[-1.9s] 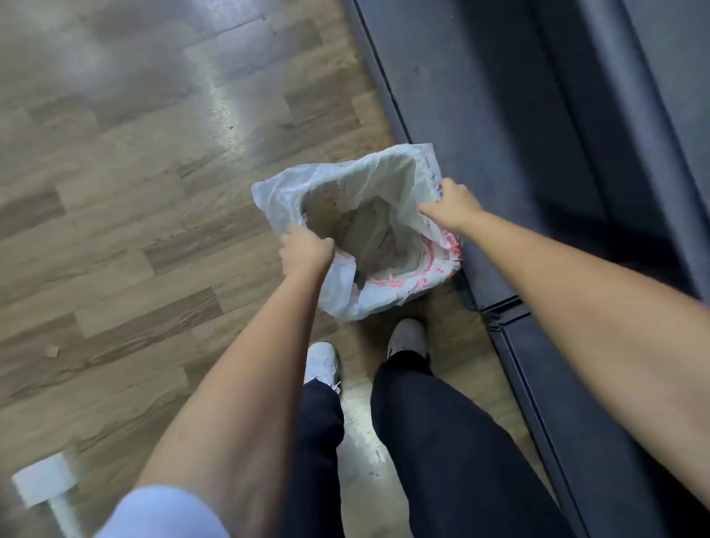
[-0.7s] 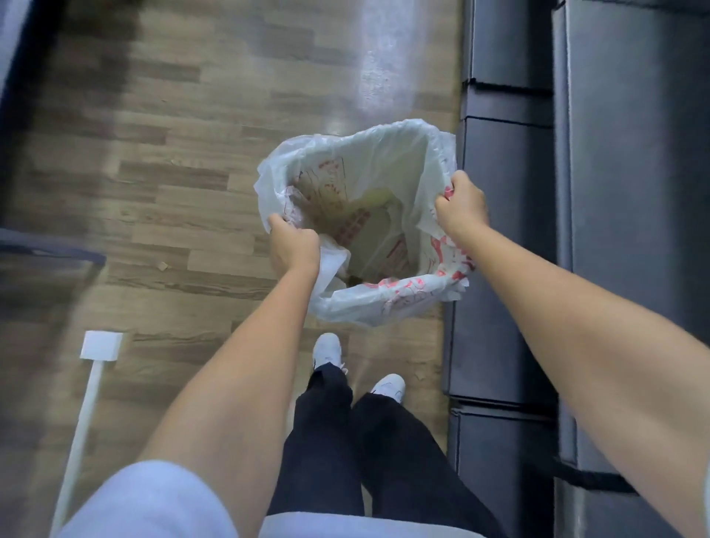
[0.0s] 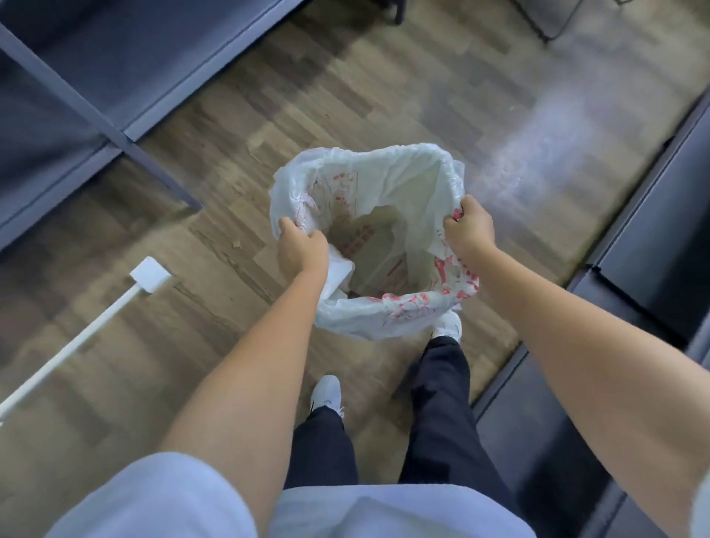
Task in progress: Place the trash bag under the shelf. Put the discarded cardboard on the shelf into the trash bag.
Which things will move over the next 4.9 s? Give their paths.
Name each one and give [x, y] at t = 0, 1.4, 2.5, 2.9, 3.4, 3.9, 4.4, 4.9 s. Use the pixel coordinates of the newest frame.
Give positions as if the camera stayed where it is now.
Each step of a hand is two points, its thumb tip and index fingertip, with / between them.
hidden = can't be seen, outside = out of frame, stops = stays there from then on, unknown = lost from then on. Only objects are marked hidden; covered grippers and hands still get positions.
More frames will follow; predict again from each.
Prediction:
bin lined with white trash bag: [373, 240] outside outside outside outside outside outside outside
left hand: [302, 238]/[299, 233] outside outside outside outside outside outside outside
right hand: [458, 220]/[461, 219] outside outside outside outside outside outside outside

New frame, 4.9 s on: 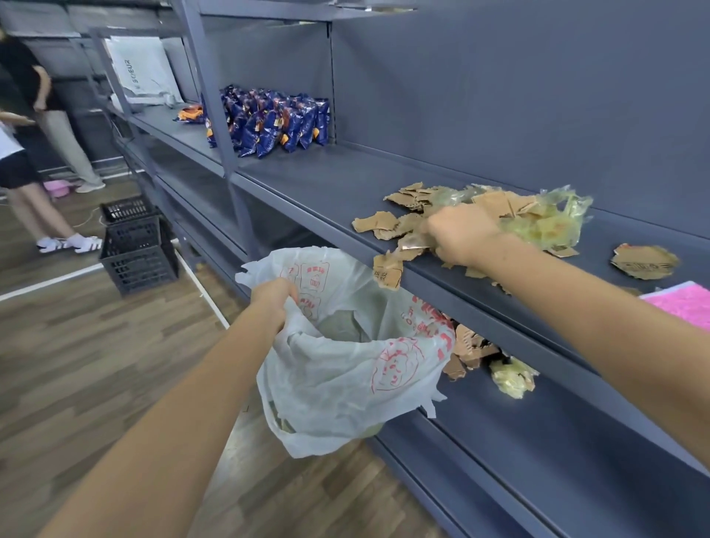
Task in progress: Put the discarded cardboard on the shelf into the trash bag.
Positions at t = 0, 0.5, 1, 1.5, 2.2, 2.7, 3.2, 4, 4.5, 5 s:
bin lined with white trash bag: [348, 348] [351, 347] [350, 350] [351, 351] [352, 352] [343, 352] [341, 339] [326, 331] [330, 336] [348, 341]
crumpled clear yellowish plastic wrap: [527, 216] [528, 212] [445, 235] [429, 236] [370, 282] [350, 295] [331, 307] hidden hidden hidden
bunch of torn cardboard scraps: [427, 220] [432, 225] [450, 218] [450, 218] [450, 218] [450, 218] [450, 218] [450, 218] [450, 218] [440, 217]
left hand: [295, 305]/[290, 290] [299, 302]/[297, 286] [301, 297]/[300, 284] [304, 297]/[307, 288] [307, 295]/[306, 287] [304, 297]/[304, 285] [299, 289]/[297, 279] [290, 279]/[289, 274] [291, 284]/[291, 278] [302, 289]/[302, 276]
right hand: [444, 236]/[432, 235] [440, 221]/[425, 219] [359, 292]/[324, 276] [350, 271]/[331, 257] [390, 257]/[367, 239] [326, 331]/[308, 305] [330, 235]/[325, 207] [329, 274]/[314, 241] [336, 264]/[340, 234] [355, 264]/[361, 239]

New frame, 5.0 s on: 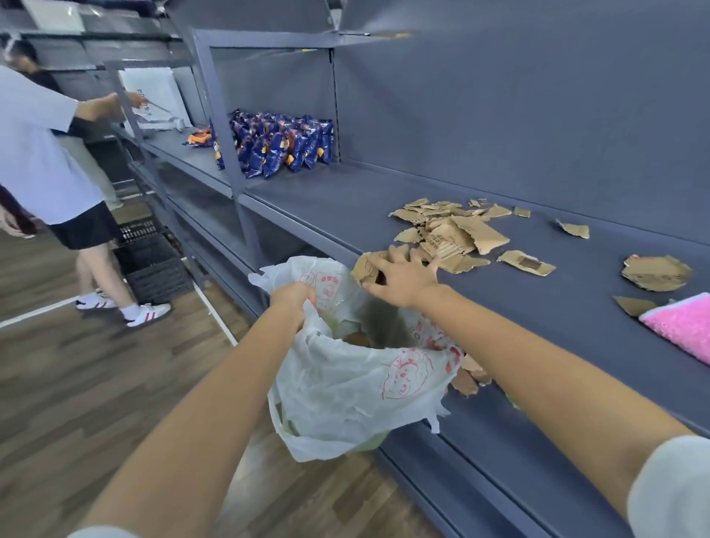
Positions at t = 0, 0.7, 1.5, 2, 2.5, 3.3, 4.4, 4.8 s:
bunch of torn cardboard scraps: [446, 233] [454, 227] [433, 229] [421, 249] [402, 258] [368, 327] [372, 333] [373, 334]
right hand: [363, 282]/[367, 256] [402, 242]/[404, 226] [400, 247]/[407, 231] [395, 269]/[393, 251] [412, 292]/[384, 277] [354, 267]/[345, 251] [373, 280]/[366, 259] [367, 301]/[376, 264]

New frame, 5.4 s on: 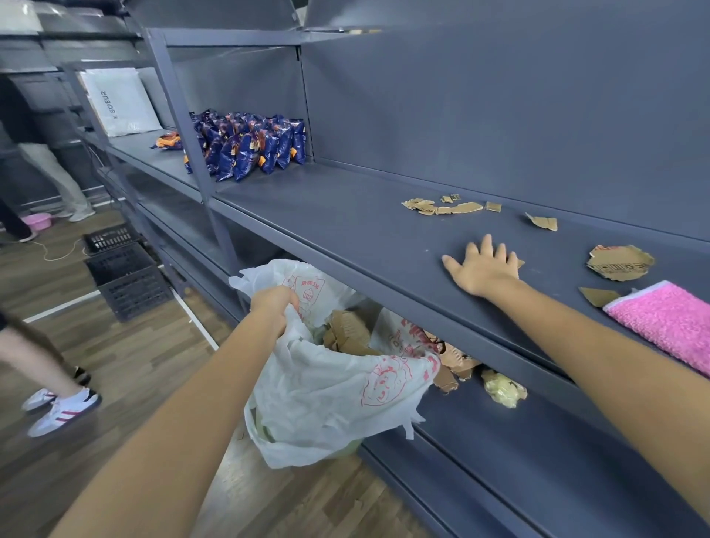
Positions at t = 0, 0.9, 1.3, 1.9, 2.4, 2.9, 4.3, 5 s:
bin lined with white trash bag: [335, 362] [327, 364] [325, 366] [337, 368] [340, 369] [342, 371] [352, 363] [327, 343]
rounded cardboard piece: [620, 262] [620, 262] [620, 262] [620, 262] [619, 262] [513, 246] [379, 334] [351, 311]
rectangular cardboard piece with dark patch: [505, 261] [365, 273] hidden hidden hidden hidden hidden hidden
small curled cardboard piece: [543, 222] [543, 222] [543, 222] [543, 222] [543, 222] [543, 222] [556, 222] [526, 217]
left hand: [294, 313]/[291, 299] [292, 311]/[286, 300] [293, 304]/[289, 299] [299, 312]/[297, 303] [301, 313]/[301, 301] [299, 318]/[297, 307] [304, 317]/[307, 307] [282, 302]/[288, 292]
right hand: [445, 257]/[472, 244] [349, 295]/[330, 271] [317, 337]/[309, 312] [523, 247]/[543, 225] [541, 262]/[567, 257] [452, 255]/[467, 246] [491, 228]/[507, 211] [451, 204]/[464, 196]

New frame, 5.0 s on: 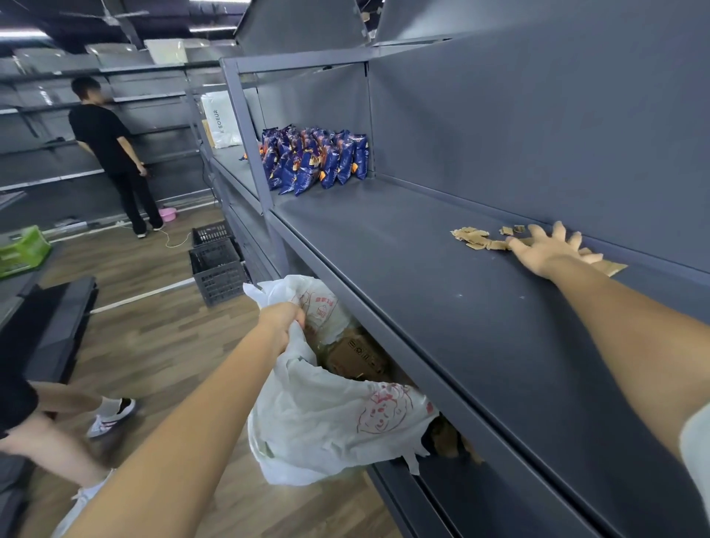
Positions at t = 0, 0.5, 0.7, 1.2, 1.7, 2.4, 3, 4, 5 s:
bin lined with white trash bag: [333, 383] [330, 372] [328, 371] [326, 377] [323, 383] [313, 392] [300, 387] [312, 355] [318, 356]
rounded cardboard piece: [355, 357] [345, 345] [343, 345] [341, 353] [330, 358] hidden hidden [326, 332] [333, 328]
small curled cardboard piece: [608, 267] [552, 246] [549, 248] [522, 259] [434, 289] [354, 304] hidden hidden hidden
bunch of thin cardboard bits: [488, 238] [483, 235] [483, 235] [458, 250] [373, 285] hidden hidden hidden hidden
left hand: [294, 331]/[300, 322] [291, 329]/[295, 318] [293, 327]/[296, 318] [292, 328]/[288, 320] [293, 330]/[284, 323] [289, 333]/[283, 323] [276, 329]/[274, 319] [275, 306]/[274, 306] [285, 308]/[286, 303]
right hand: [506, 240]/[528, 230] [459, 230]/[479, 223] [459, 233]/[475, 227] [442, 250]/[456, 242] [357, 290]/[375, 270] [327, 342]/[331, 333] [312, 334]/[317, 341] [471, 238]/[495, 230] [479, 237]/[495, 231]

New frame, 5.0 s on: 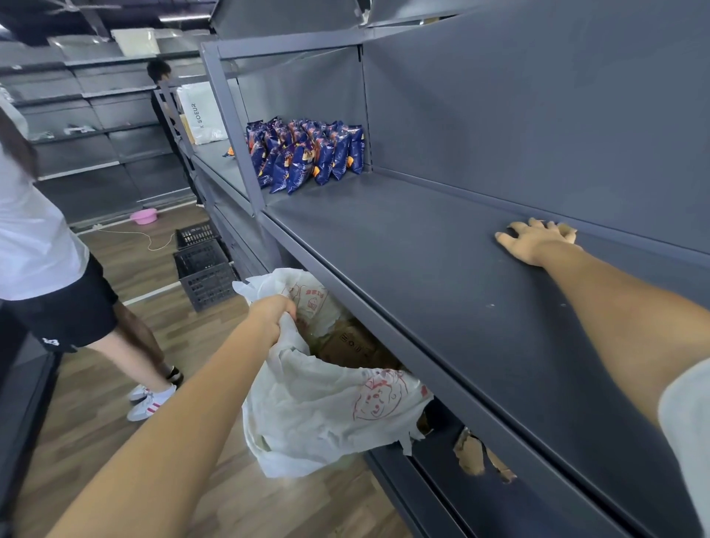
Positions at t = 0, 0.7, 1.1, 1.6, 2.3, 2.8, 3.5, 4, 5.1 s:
bin lined with white trash bag: [328, 375] [330, 380] [325, 384] [315, 388] [286, 447] [305, 506] [338, 526] [348, 526] [370, 527]
bunch of torn cardboard scraps: hidden hidden hidden hidden [303, 427] [321, 498] [351, 523] [362, 525] [388, 526]
tiny cardboard scraps: [564, 232] [454, 249] [390, 270] hidden hidden hidden hidden hidden hidden
left hand: [289, 324]/[289, 317] [293, 326]/[292, 320] [291, 327]/[281, 319] [284, 331]/[276, 321] [255, 393]/[251, 386] [257, 480]/[246, 487] [301, 530]/[283, 532] [315, 522]/[296, 521] [338, 527]/[322, 524]
right hand: [499, 235]/[513, 226] [405, 268]/[419, 257] [342, 299]/[358, 272] [312, 364]/[325, 334] [323, 427]/[338, 423] [360, 459]/[364, 436] [398, 448]/[403, 407] [399, 450]/[398, 417] [443, 453]/[460, 419]

